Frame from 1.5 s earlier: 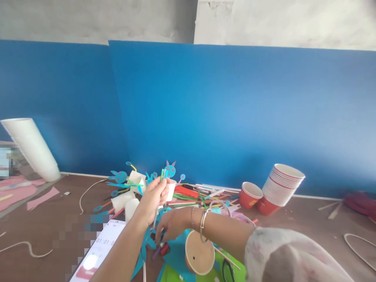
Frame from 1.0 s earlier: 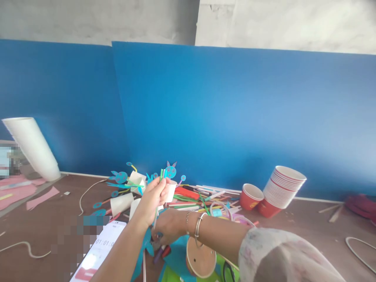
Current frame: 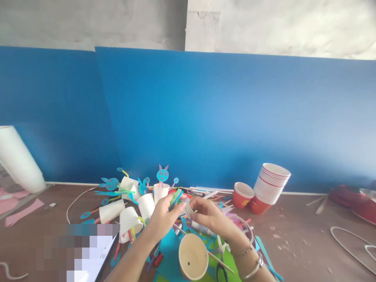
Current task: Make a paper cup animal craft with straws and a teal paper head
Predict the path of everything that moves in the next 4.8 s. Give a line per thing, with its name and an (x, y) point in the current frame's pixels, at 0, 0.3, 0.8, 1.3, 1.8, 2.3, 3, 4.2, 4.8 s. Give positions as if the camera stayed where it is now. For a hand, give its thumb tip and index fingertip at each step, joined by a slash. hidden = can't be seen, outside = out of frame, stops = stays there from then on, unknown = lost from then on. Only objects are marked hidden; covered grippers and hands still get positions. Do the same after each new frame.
bundle of blue, green and white straws: (175, 199) (174, 199) (174, 198) (174, 198) (182, 200) (188, 206) (189, 206) (190, 207) (191, 209)
left hand: (186, 201)/(188, 198) (184, 203)/(184, 205) (186, 198)/(186, 198) (187, 199)/(185, 203) (189, 200)/(186, 209) (196, 209)/(192, 218) (196, 207)/(191, 221) (192, 204)/(189, 225) (192, 205)/(190, 228)
right hand: (188, 215)/(190, 212) (189, 216)/(190, 214) (189, 209)/(184, 193) (190, 206)/(187, 211) (199, 203)/(197, 210) (196, 208)/(194, 216) (196, 209)/(194, 215) (193, 209)/(189, 212) (193, 210)/(186, 209)

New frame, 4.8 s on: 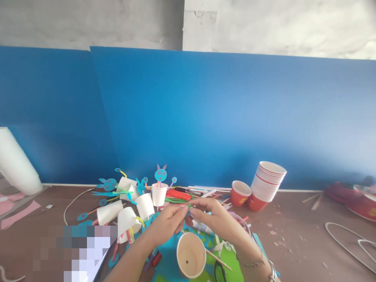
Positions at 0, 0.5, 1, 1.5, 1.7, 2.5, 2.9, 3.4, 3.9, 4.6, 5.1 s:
bundle of blue, green and white straws: (189, 208) (189, 206) (189, 207) (185, 209) (185, 209) (183, 209) (183, 201) (180, 198) (181, 199) (185, 205) (184, 204)
clear tape roll: hidden hidden hidden (190, 206) (190, 207) (188, 203) (192, 206) (194, 209) (194, 210) (190, 211) (194, 214)
left hand: (190, 204)/(188, 227) (190, 205)/(185, 222) (189, 206)/(183, 223) (193, 218)/(188, 232) (193, 221)/(190, 235) (190, 214)/(192, 217) (185, 202)/(187, 209) (183, 198)/(181, 211) (184, 196)/(180, 207) (186, 208)/(192, 205) (183, 206)/(189, 203)
right hand: (191, 209)/(184, 208) (191, 207)/(186, 212) (195, 215)/(188, 199) (194, 206)/(188, 195) (189, 204)/(189, 193) (190, 207)/(188, 190) (190, 213)/(188, 193) (193, 214)/(189, 202) (193, 217)/(190, 204) (190, 218)/(183, 199) (192, 216)/(186, 198)

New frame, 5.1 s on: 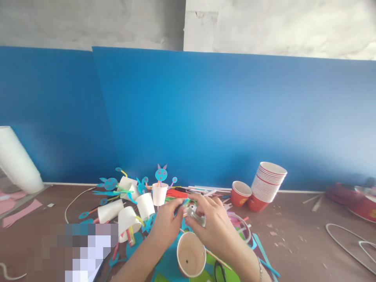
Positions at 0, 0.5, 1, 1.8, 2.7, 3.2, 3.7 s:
bundle of blue, green and white straws: (184, 204) (178, 223) (174, 223) (169, 227) (173, 222) (174, 219) (175, 228)
left hand: (183, 206)/(189, 203) (192, 208)/(192, 207) (186, 199)/(185, 205) (184, 202)/(179, 203) (190, 203)/(189, 211) (184, 196)/(183, 203) (188, 204)/(189, 206)
right hand: (192, 215)/(186, 198) (193, 210)/(191, 195) (191, 213)/(187, 199) (192, 209)/(187, 205) (191, 209)/(187, 202) (190, 209)/(185, 204) (187, 212)/(187, 201)

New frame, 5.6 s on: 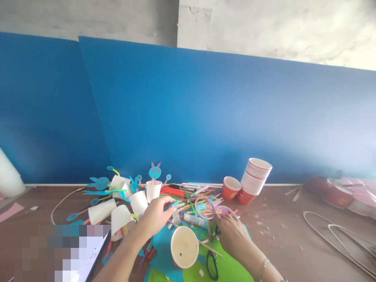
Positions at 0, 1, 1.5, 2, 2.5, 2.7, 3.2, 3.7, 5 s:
bundle of blue, green and white straws: (173, 204) (172, 202) (171, 203) (174, 206) (175, 207) (175, 206) (175, 205) (170, 197) hidden
black-handled scissors: (211, 256) (204, 194) (201, 214) (190, 212) (191, 213) (191, 213) (192, 212) (194, 213) hidden
left hand: (175, 207)/(177, 203) (173, 203)/(178, 199) (170, 204)/(174, 204) (174, 210)/(178, 209) (174, 210)/(178, 209) (174, 207)/(178, 206) (175, 209)/(179, 207) (171, 197)/(174, 197) unknown
right hand: (225, 234)/(211, 222) (209, 194)/(203, 187) (205, 219)/(195, 207) (198, 217)/(182, 212) (199, 218)/(182, 213) (200, 218)/(184, 212) (202, 218)/(186, 210) (202, 218)/(188, 208) unknown

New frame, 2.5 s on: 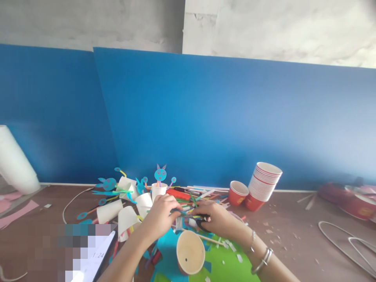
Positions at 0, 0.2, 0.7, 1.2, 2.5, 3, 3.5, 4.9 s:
bundle of blue, green and white straws: (180, 211) (181, 209) (180, 208) (175, 200) hidden (185, 203) (194, 207) (205, 202)
black-handled scissors: (196, 217) (196, 217) (197, 216) (200, 217) hidden hidden (210, 225) (210, 225)
red paper cup with a hole in the bottom: (190, 252) (190, 252) (190, 252) (190, 252) (190, 252) (190, 252) (179, 253) (188, 259)
left hand: (179, 214)/(183, 213) (179, 210)/(183, 209) (180, 212)/(184, 210) (177, 200)/(179, 200) unknown

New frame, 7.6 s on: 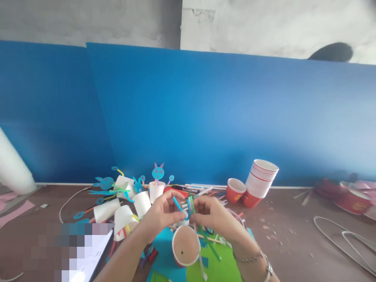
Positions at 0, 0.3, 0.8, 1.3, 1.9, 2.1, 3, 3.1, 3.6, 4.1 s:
bundle of blue, green and white straws: (193, 218) (191, 215) (184, 217) (184, 214) (185, 211) (184, 211) (188, 207) (190, 206) (188, 210) (197, 201)
left hand: (189, 215)/(186, 203) (192, 205)/(194, 203) (176, 193)/(179, 191) (177, 196)/(180, 196) (183, 196)/(182, 201) (186, 198)/(188, 206) (188, 203)/(185, 193) (185, 199)/(185, 198) (187, 201)/(184, 210) (183, 277)/(191, 222)
right hand: (190, 220)/(191, 217) (183, 214)/(186, 214) (187, 210)/(182, 204) (186, 205)/(184, 201) (188, 202)/(188, 210) (187, 203)/(189, 214) (188, 196)/(190, 202) (190, 194)/(193, 201) (187, 200)/(189, 203) (198, 189)/(197, 185)

